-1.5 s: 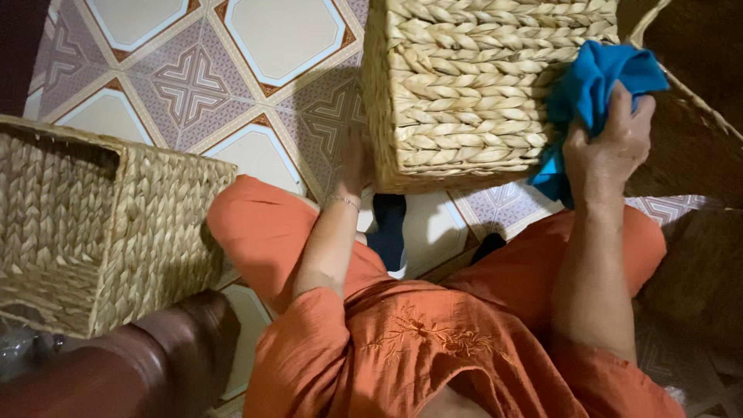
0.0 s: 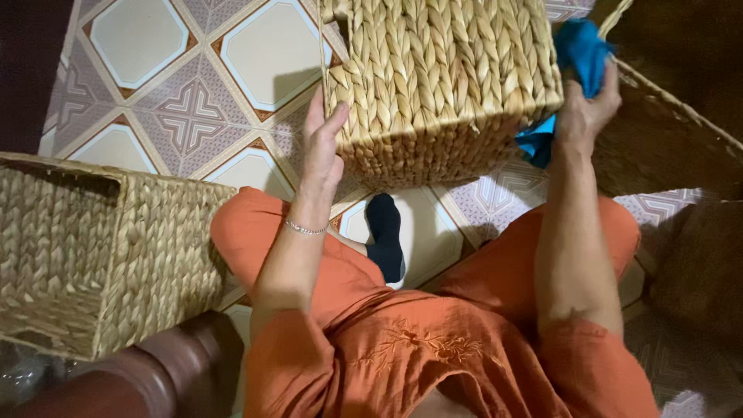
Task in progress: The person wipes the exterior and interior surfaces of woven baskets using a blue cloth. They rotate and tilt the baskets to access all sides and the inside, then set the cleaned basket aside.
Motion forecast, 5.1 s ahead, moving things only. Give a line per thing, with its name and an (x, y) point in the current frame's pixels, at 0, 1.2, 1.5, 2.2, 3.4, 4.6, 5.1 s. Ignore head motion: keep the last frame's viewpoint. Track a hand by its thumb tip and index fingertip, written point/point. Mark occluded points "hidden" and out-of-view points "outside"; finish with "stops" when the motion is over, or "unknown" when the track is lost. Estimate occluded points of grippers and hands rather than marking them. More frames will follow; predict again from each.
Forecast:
woven basket: (439, 84) (423, 66) (389, 52) (395, 67) (391, 90) (394, 93) (406, 82)
blue cloth: (577, 67) (551, 100) (536, 110) (388, 129) (533, 81) (597, 119) (614, 108)
left hand: (351, 104)/(328, 79) (334, 12)/outside (413, 70)/(415, 51) (384, 187)/(352, 129) (388, 184)/(368, 128) (444, 152)/(443, 115) (509, 99)/(503, 93)
right hand: (573, 74)/(601, 50) (539, 111)/(569, 84) (535, 112)/(559, 83) (391, 173)/(379, 152) (542, 97)/(547, 62) (640, 89)/(638, 86) (651, 78)/(678, 58)

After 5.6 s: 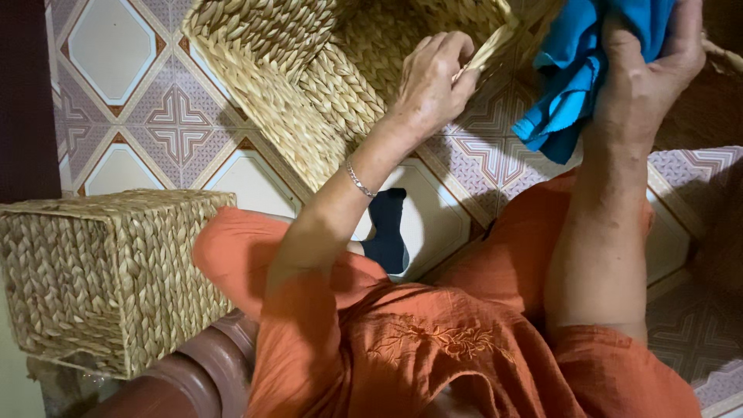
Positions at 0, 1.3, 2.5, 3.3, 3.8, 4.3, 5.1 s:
woven basket: (346, 72) (336, 72) (362, 71) (332, 80) (310, 74) (301, 85) (284, 83)
blue cloth: (580, 67) (417, 75) (346, 161) (444, 42) (371, 151) (359, 87) (412, 17)
left hand: (471, 68)/(465, 56) (382, 170)/(370, 122) (312, 145)/(253, 103) (411, 164)/(395, 140) (318, 134)/(315, 156) (274, 121)/(270, 140) (342, 126)/(333, 109)
right hand: (612, 22)/outside (419, 96)/(423, 70) (379, 196)/(349, 179) (455, 61)/(452, 27) (397, 184)/(369, 156) (362, 116)/(349, 94) (419, 56)/(402, 21)

